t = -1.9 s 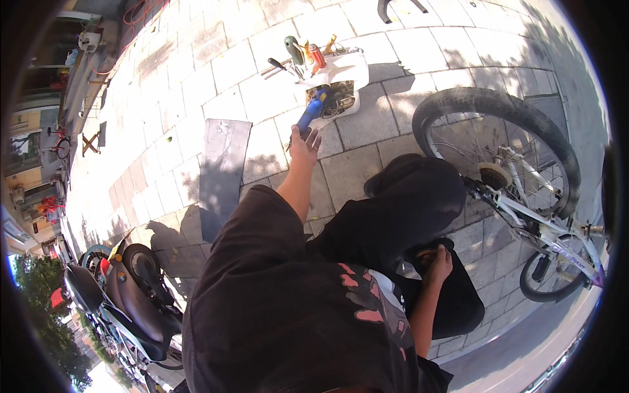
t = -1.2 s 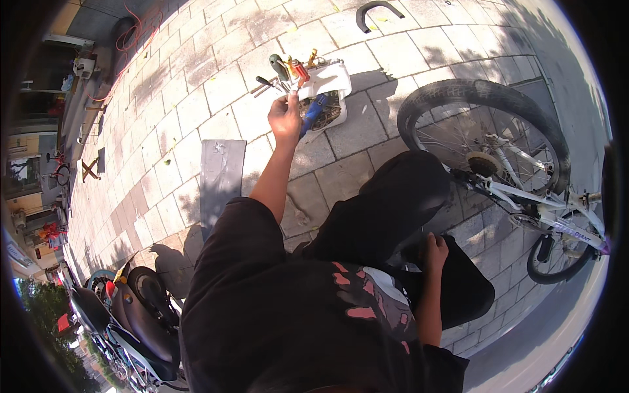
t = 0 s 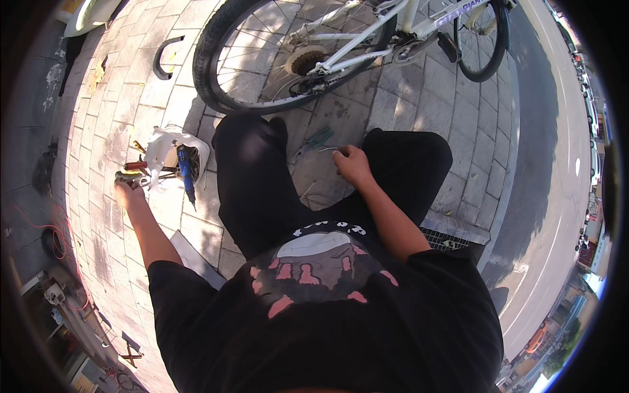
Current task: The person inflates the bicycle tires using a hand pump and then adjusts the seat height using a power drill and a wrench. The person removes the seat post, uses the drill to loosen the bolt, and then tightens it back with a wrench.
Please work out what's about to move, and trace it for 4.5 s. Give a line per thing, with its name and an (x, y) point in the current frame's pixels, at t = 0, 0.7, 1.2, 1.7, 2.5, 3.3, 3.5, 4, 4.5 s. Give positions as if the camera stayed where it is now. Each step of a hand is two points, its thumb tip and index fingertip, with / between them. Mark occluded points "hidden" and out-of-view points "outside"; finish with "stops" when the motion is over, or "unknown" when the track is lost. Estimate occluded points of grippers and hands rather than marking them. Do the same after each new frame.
long metal hex wrench: (129, 179) outside outside outside outside outside outside outside outside
white and purple Giant bicycle: (408, 34) (408, 34) (415, 15) (395, 26) (387, 32) (382, 28) stops
left hand: (117, 177)/(120, 180) outside outside outside outside/(146, 5) outside outside outside outside
right hand: (334, 154)/(336, 155) (440, 68)/(446, 66) (443, 55)/(449, 54) (382, 78)/(390, 80) (350, 48)/(358, 39) (422, 2)/(398, 14) outside/(401, 9) outside/(406, 3) (375, 0)/outside

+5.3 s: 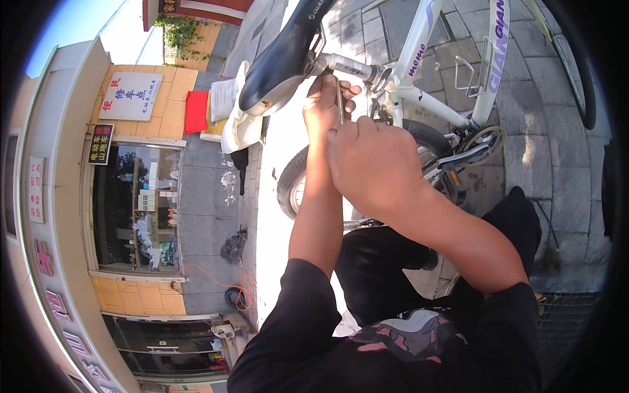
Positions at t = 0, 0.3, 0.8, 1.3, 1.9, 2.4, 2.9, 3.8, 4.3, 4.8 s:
long metal hex wrench: (340, 102) (328, 93) (318, 97) (334, 103) hidden hidden hidden (350, 103) (358, 98) (364, 97)
white and purple Giant bicycle: (430, 103) (430, 103) (431, 104) (425, 106) (429, 82) (433, 103) (446, 102) (436, 107) stops
left hand: (326, 77)/(336, 81) (262, 116)/(264, 110) (269, 49)/(280, 46) (274, 49)/(282, 44) (276, 49)/(284, 42) (273, 50)/(282, 43) (275, 47)/(285, 41) (345, 93)/(351, 94) (351, 82)/(347, 87) (350, 81)/(349, 85)
right hand: (338, 149)/(354, 150) (317, 149)/(321, 126) (313, 167)/(329, 162) (298, 154)/(308, 153) (329, 68)/(331, 66) (343, 82)/(345, 78) (347, 86)/(349, 82) (376, 133)/(377, 132) (389, 126)/(386, 135) (391, 131)/(395, 132)

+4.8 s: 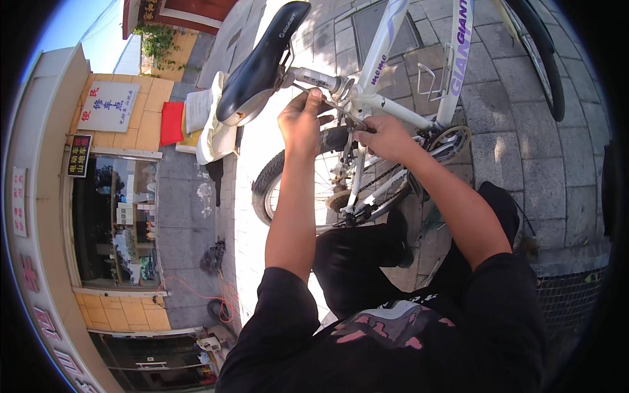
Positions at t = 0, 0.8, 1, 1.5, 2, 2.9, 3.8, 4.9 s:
right hand: (359, 135)/(362, 136) (364, 136)/(367, 134) (358, 137)/(359, 138) (363, 136)/(358, 123) (362, 133)/(363, 132) (362, 130)/(360, 133) (367, 130)/(365, 122) (362, 136)/(364, 127)

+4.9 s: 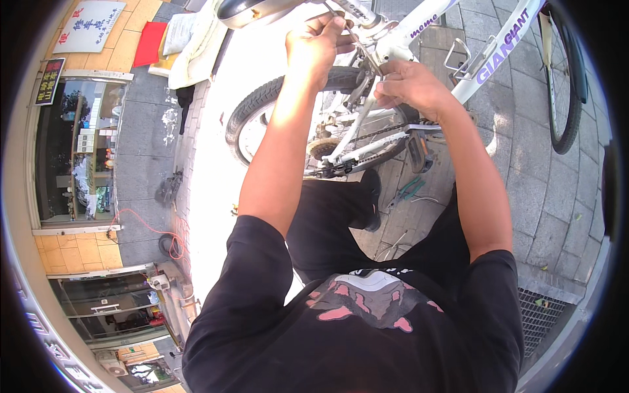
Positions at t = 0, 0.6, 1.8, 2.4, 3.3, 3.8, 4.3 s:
long metal hex wrench: (356, 41) (349, 44) (357, 55) (365, 72) (352, 34) (345, 14) (381, 43)
left hand: (343, 18)/(341, 18) (334, 16)/(339, 19) outside outside (294, 9)/outside (301, 13)/outside outside
right hand: (379, 85)/(379, 77) (372, 88)/(376, 76) (383, 95)/(388, 97) (398, 103)/(397, 103) (378, 71)/(380, 84) (373, 49)/(371, 68) (404, 82)/(395, 94)

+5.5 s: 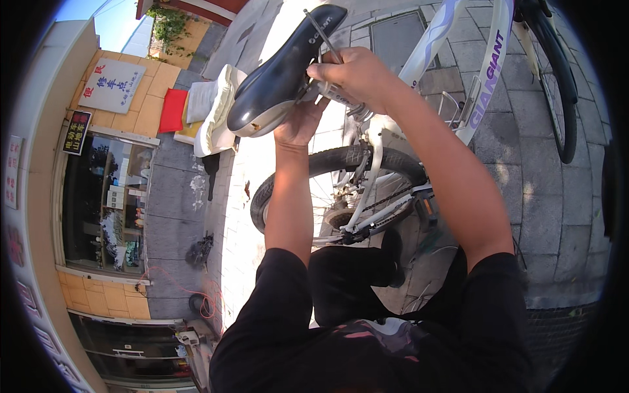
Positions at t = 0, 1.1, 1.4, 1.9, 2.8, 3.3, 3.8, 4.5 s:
long metal hex wrench: (323, 36) (330, 36) (311, 39) (316, 41) (335, 82) (330, 95) (331, 94) (329, 100)
left hand: (281, 98)/(300, 65) (288, 100)/(299, 68) (279, 96)/(298, 62) (290, 93)/(300, 67) (261, 86)/(286, 71) (261, 90)/(284, 69) (261, 81)/(281, 66) (267, 91)/(288, 67)
right hand: (314, 73)/(320, 80) (314, 66)/(321, 80) (311, 71)/(324, 85) (311, 70)/(326, 87) (359, 97)/(358, 116) (356, 110)/(361, 124) (352, 105)/(364, 122) (351, 113)/(357, 128)

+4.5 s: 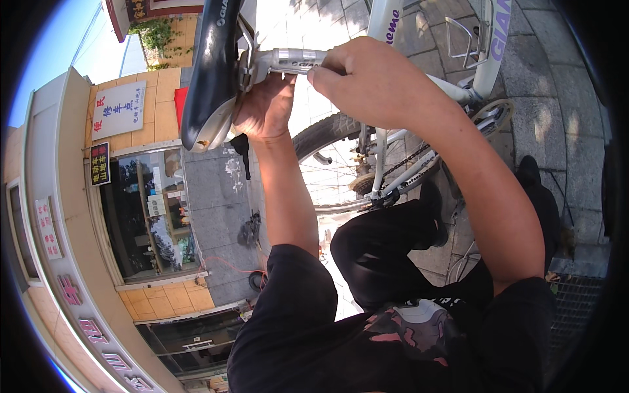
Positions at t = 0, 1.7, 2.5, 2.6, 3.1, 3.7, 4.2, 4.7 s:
long metal hex wrench: (291, 70) (284, 84) (288, 85) (287, 86) (287, 89) (342, 92) (322, 89) (319, 89)
left hand: (221, 86)/(238, 48) (229, 86)/(238, 49) (220, 84)/(242, 45) (219, 89)/(242, 49) (263, 94)/(276, 80) (296, 66)/(300, 61) (263, 88)/(268, 73) (214, 80)/(234, 49)
right hand: (320, 77)/(341, 89) (301, 99)/(303, 101) (306, 99)/(315, 107) (305, 99)/(310, 105) (305, 105)/(307, 96) (387, 107)/(402, 95) (366, 121)/(372, 112) (368, 112)/(372, 112)

